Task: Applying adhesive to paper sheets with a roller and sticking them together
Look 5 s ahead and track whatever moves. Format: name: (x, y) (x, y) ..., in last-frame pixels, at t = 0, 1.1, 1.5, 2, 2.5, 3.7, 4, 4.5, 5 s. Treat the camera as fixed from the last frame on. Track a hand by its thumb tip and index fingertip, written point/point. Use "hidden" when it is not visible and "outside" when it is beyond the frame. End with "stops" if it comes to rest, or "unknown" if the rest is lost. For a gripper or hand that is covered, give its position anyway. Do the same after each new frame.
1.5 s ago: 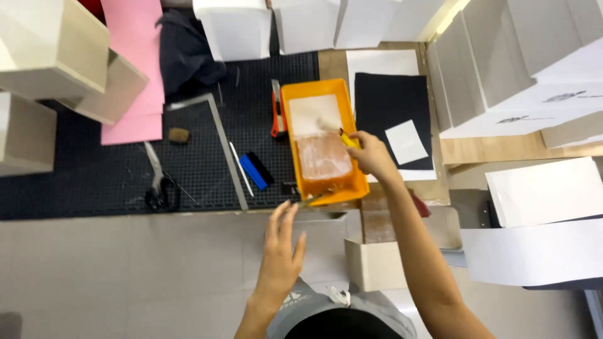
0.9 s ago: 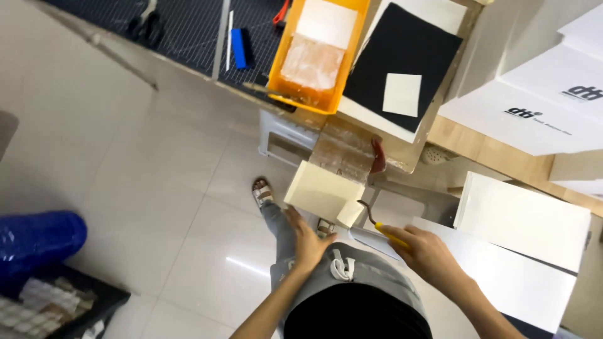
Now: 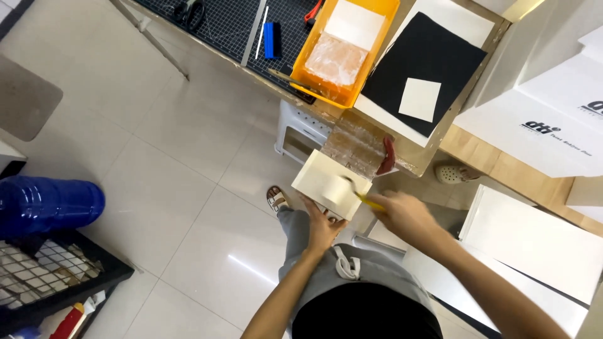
yellow-handled paint roller: (358, 195) (413, 212) (374, 213) (362, 214) (333, 176) (398, 205) (323, 171) (323, 185) (313, 189)
left hand: (349, 221)/(299, 189) (336, 219)/(327, 206) (317, 202)/(337, 205) (323, 205)/(333, 206) (320, 205)/(331, 205) (321, 204)/(340, 208) (320, 203)/(332, 204) stops
right hand: (373, 211)/(361, 198) (436, 234)/(421, 216) (389, 229)/(383, 222) (373, 227)/(367, 221) (352, 195)/(345, 189) (414, 215)/(407, 210) (344, 189)/(335, 181) (343, 202)/(334, 192) (333, 208)/(326, 199)

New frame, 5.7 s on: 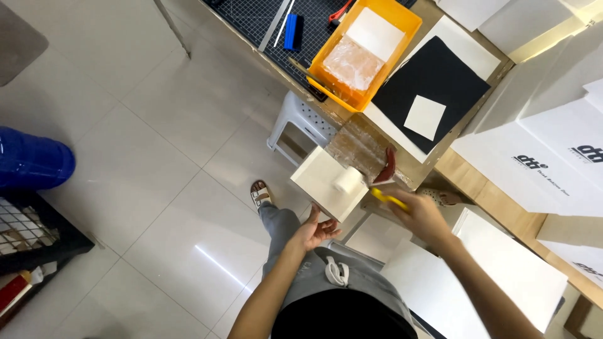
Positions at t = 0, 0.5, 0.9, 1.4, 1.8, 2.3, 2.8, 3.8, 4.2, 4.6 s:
yellow-handled paint roller: (370, 189) (410, 189) (331, 185) (361, 192) (400, 206) (380, 185) (367, 205) (348, 84) stops
beige cardboard box: (328, 185) (326, 175) (339, 185) (339, 186) (341, 185) (343, 184) (343, 185) (351, 178) stops
long white paper sheet: (448, 297) (448, 297) (448, 297) (448, 297) (448, 297) (448, 297) (448, 297) (448, 297) (513, 306) (499, 316)
left hand: (316, 202)/(325, 205) (314, 194)/(290, 168) (327, 206)/(302, 170) (328, 206)/(303, 170) (328, 204)/(304, 168) (329, 205)/(304, 169) (327, 204)/(304, 168) (248, 148)/(250, 162) (323, 66)/(323, 62) (431, 271)/(410, 243)
right hand: (389, 205)/(383, 195) (431, 218)/(422, 201) (348, 205)/(340, 195) (376, 208)/(368, 198) (415, 216)/(403, 208) (400, 200)/(389, 192) (384, 222)/(375, 212) (329, 100)/(356, 88) (430, 267)/(427, 285) (411, 285)/(403, 288)

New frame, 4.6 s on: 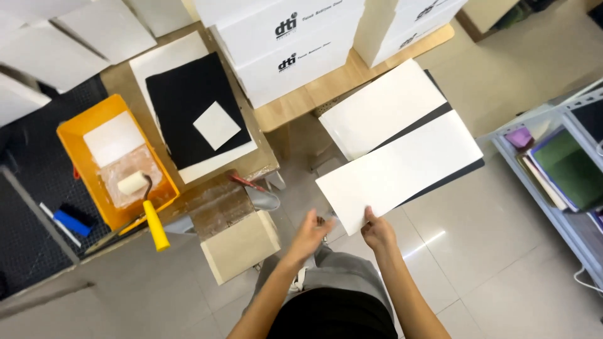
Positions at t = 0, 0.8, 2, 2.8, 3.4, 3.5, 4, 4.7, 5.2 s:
long white paper sheet: (399, 171) (309, 224) (236, 244) (240, 240) (240, 241) (234, 242) (234, 241) (240, 242) (244, 239)
left hand: (335, 219)/(316, 209) (233, 282)/(233, 280) (225, 282)/(229, 286) (225, 279)/(227, 284) (220, 280)/(225, 287) (205, 282)/(207, 294) (252, 273)/(226, 227) (226, 295)/(192, 264) (230, 278)/(228, 282)
right hand: (367, 204)/(370, 207) (292, 203)/(290, 197) (282, 249)/(286, 259) (278, 249)/(283, 251) (285, 248)/(290, 252) (294, 245)/(299, 254) (245, 273)/(225, 236) (304, 234)/(306, 224) (275, 248)/(276, 248)

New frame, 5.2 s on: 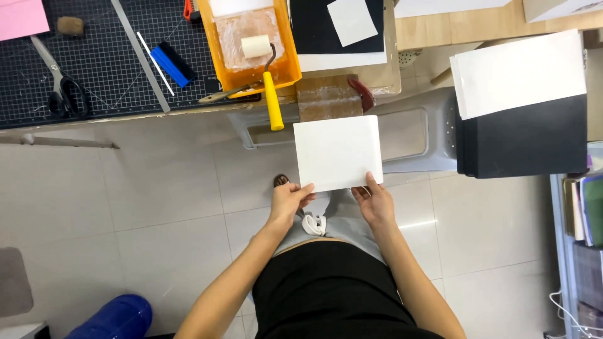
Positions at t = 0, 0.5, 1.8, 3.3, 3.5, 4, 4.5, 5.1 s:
beige cardboard box: hidden hidden (333, 148) (338, 157) (340, 155) (336, 151) (333, 144) (350, 141)
long white paper sheet: (338, 153) (340, 153) (339, 146) (341, 152) (341, 152) (341, 150) (336, 144) (350, 141)
blue and black squeegee: (172, 63) (172, 63) (172, 63) (339, 132) (314, 164) (342, 130) (365, 141) (310, 166)
left hand: (314, 185)/(308, 189) (315, 185)/(311, 188) (280, 177)/(275, 149) (311, 162)/(304, 158) (311, 158)/(306, 157) (308, 149)/(297, 138) (311, 146)/(300, 132) (317, 145)/(305, 135)
right hand: (370, 173)/(365, 174) (369, 171)/(369, 175) (325, 188)/(315, 147) (337, 139)/(328, 128) (318, 158)/(308, 159) (336, 139)/(337, 128) (358, 150)/(361, 134) (323, 166)/(321, 153)

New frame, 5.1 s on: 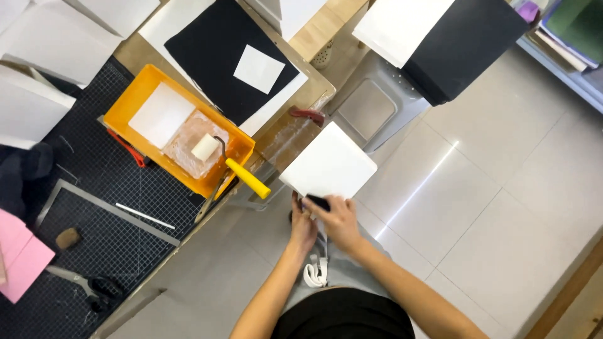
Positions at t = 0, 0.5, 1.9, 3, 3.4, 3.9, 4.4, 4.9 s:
beige cardboard box: (328, 168) (325, 176) (321, 179) (323, 179) (326, 172) (327, 179) stops
long white paper sheet: (329, 166) (326, 174) (322, 176) (323, 179) (327, 171) (329, 178) stops
blue and black squeegee: (316, 202) (376, 164) (334, 204) (300, 162) (303, 179) (346, 141) (322, 194) (369, 169)
left hand: (306, 192)/(292, 188) (307, 195)/(289, 188) (302, 192)/(287, 175) (301, 192)/(288, 178) (305, 191)/(291, 179) stops
right hand: (324, 200)/(315, 192) (371, 179)/(367, 164) (329, 205)/(316, 204) (298, 179)/(284, 167) (304, 184)/(299, 171) (339, 157)/(330, 144) (330, 199)/(315, 188) (365, 179)/(369, 167)

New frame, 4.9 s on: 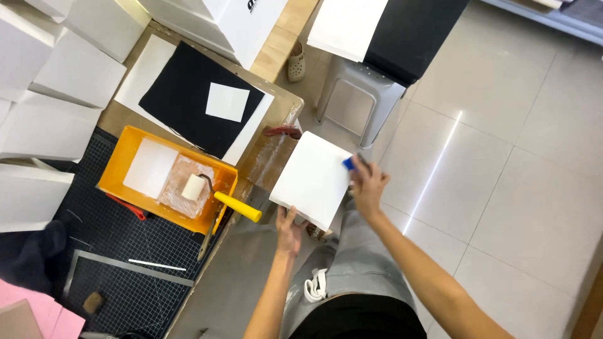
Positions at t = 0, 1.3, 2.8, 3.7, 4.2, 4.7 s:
long white paper sheet: (314, 180) (314, 184) (327, 164) (321, 170) (316, 183) (317, 181)
blue and black squeegee: (355, 163) (326, 123) (378, 158) (400, 173) (403, 151) (304, 172)
left hand: (298, 203)/(284, 194) (296, 204)/(263, 208) (306, 202)/(284, 187) (328, 168)/(301, 158) (345, 152)/(342, 154) (296, 205)/(294, 206)
right hand: (350, 174)/(350, 161) (331, 127)/(325, 124) (359, 143)/(370, 150) (369, 167)/(352, 165) (387, 127)/(372, 142) (292, 177)/(284, 161)

